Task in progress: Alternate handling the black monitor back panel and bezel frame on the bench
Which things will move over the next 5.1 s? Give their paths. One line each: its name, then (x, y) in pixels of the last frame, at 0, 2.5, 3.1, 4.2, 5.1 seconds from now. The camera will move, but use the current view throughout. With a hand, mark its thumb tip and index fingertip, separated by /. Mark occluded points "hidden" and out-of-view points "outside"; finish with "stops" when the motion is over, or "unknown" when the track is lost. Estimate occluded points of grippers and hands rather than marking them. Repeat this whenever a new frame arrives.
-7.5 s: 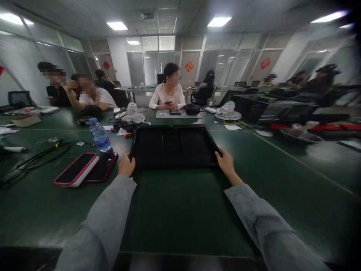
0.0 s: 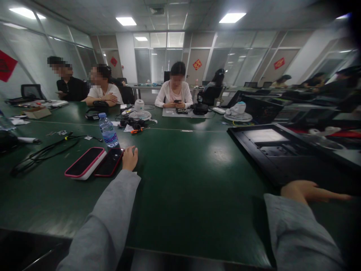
black monitor bezel frame: hidden (180, 148) (179, 150) (179, 154) (184, 135)
left hand: (136, 149)/(136, 147) (136, 148)/(137, 150) (137, 153)/(137, 151) (138, 155)/(136, 152) (136, 146)/(131, 140)

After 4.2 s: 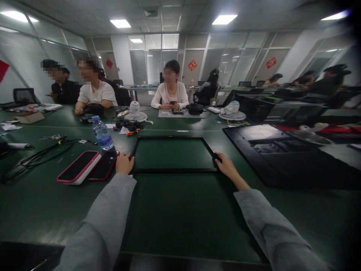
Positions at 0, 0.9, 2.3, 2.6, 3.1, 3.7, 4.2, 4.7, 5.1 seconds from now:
black monitor bezel frame: (174, 154) (178, 135) (175, 149) (176, 151) (175, 154) (175, 154) (176, 153) (175, 151) (177, 138)
left hand: (133, 157)/(131, 155) (130, 148)/(125, 142) (134, 153)/(133, 149) (135, 155)/(134, 151) (135, 156)/(135, 153) (135, 157)/(135, 153) (135, 156)/(135, 153) (134, 155)/(134, 151) (131, 148)/(128, 140)
right hand: (216, 160)/(213, 153) (224, 152)/(227, 144) (220, 155)/(218, 152) (218, 156)/(218, 154) (218, 157)/(217, 155) (218, 158)/(217, 155) (218, 158)/(218, 155) (219, 157)/(218, 154) (222, 152)/(225, 146)

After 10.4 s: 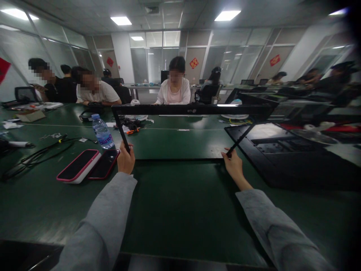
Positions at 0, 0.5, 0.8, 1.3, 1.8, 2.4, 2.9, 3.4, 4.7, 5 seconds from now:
black monitor bezel frame: (183, 135) (182, 135) (182, 134) (178, 137) (176, 148) stops
left hand: (132, 148)/(125, 140) (134, 150)/(126, 141) (135, 152)/(130, 145) (135, 150)/(132, 143) (136, 156)/(135, 155) stops
right hand: (223, 153)/(225, 149) (222, 155)/(225, 148) (221, 155)/(225, 148) (224, 154)/(229, 147) (222, 157)/(222, 154) (221, 158)/(221, 155) (221, 158)/(221, 156) (222, 158)/(221, 156) (222, 158)/(218, 153) (222, 158)/(221, 152)

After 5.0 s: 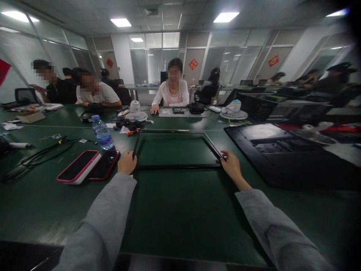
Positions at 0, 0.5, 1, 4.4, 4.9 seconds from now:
black monitor bezel frame: (176, 149) (176, 144) (176, 151) (180, 142) (175, 129)
left hand: (136, 155)/(134, 153) (134, 152)/(133, 146) (135, 156)/(135, 154) (149, 159)/(145, 158) (145, 154)/(143, 152)

